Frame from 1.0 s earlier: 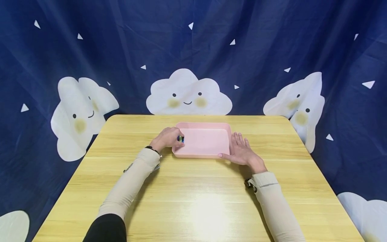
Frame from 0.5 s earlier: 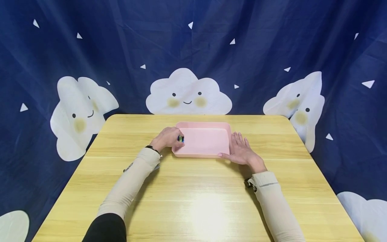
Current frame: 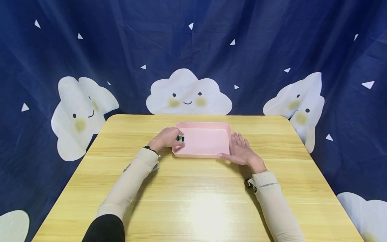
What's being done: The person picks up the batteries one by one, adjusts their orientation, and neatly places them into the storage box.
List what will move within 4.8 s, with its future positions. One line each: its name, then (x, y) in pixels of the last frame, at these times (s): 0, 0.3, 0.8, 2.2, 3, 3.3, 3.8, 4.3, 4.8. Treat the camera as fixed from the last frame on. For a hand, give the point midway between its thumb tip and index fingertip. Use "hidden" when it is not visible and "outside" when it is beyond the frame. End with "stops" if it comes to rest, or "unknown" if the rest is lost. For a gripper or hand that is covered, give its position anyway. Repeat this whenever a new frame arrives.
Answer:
slim white battery: hidden hidden (139, 163) (139, 163) (139, 163) (140, 163) (140, 160) (147, 152) (157, 142)
left hand: (183, 140) (179, 134) (160, 132) (136, 169) (138, 166) (138, 165) (139, 162) (146, 153) (156, 143)

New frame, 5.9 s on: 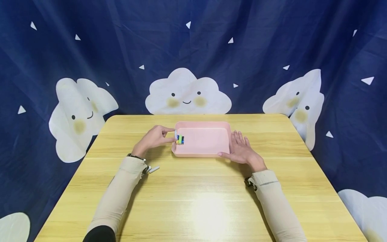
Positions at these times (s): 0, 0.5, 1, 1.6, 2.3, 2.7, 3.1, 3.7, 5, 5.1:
slim white battery: (176, 135) (180, 135) (183, 136) (185, 139) stops
left hand: (174, 135) (180, 135) (182, 137) (184, 141) (183, 143) (183, 140) (175, 129) (153, 137) (126, 176) (126, 176)

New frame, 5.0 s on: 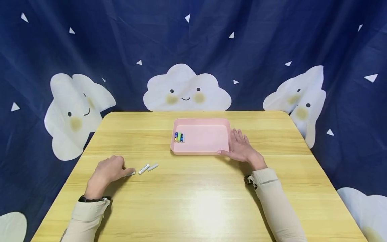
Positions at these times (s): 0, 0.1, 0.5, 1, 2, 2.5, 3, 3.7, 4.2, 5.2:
dark gray battery: hidden hidden (125, 170) (128, 166) (144, 142) (164, 132) (177, 131) (184, 133) (186, 137) (187, 137)
left hand: (125, 174) (125, 174) (124, 175) (125, 170) (145, 147) (163, 134) (176, 133) (183, 135) (185, 140) (185, 140)

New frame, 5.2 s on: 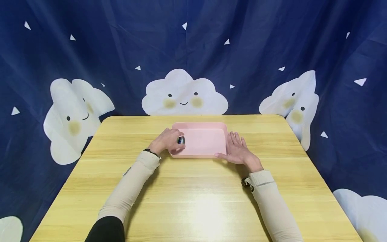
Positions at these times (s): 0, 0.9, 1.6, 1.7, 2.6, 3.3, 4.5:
light gray battery: (129, 174) (129, 174) (129, 174) (129, 174) hidden (129, 165) (158, 139)
left hand: (183, 143) (150, 137) (125, 168) (125, 171) (124, 178) (128, 170) (157, 143)

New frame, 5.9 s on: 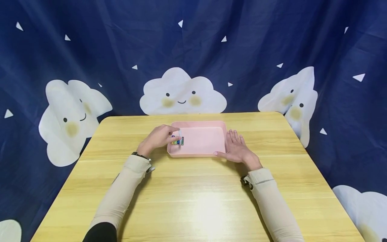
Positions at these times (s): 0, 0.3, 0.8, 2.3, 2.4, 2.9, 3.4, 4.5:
light gray battery: (180, 133) (183, 135) (184, 139) stops
left hand: (178, 138) (180, 140) (181, 144) (183, 142) (183, 139) (164, 135) (143, 153) (139, 173)

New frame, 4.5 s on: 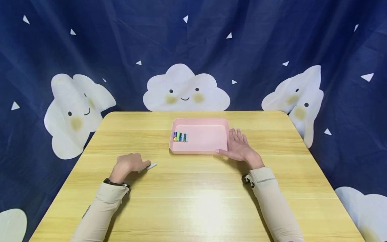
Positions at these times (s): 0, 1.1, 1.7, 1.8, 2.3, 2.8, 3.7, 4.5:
thick white battery: hidden (149, 145) (165, 134) (167, 132) (176, 130) (182, 129) (189, 135) (190, 137)
left hand: (141, 168) (150, 148) (165, 137) (167, 135) (175, 133) (180, 135) (184, 141) (186, 142)

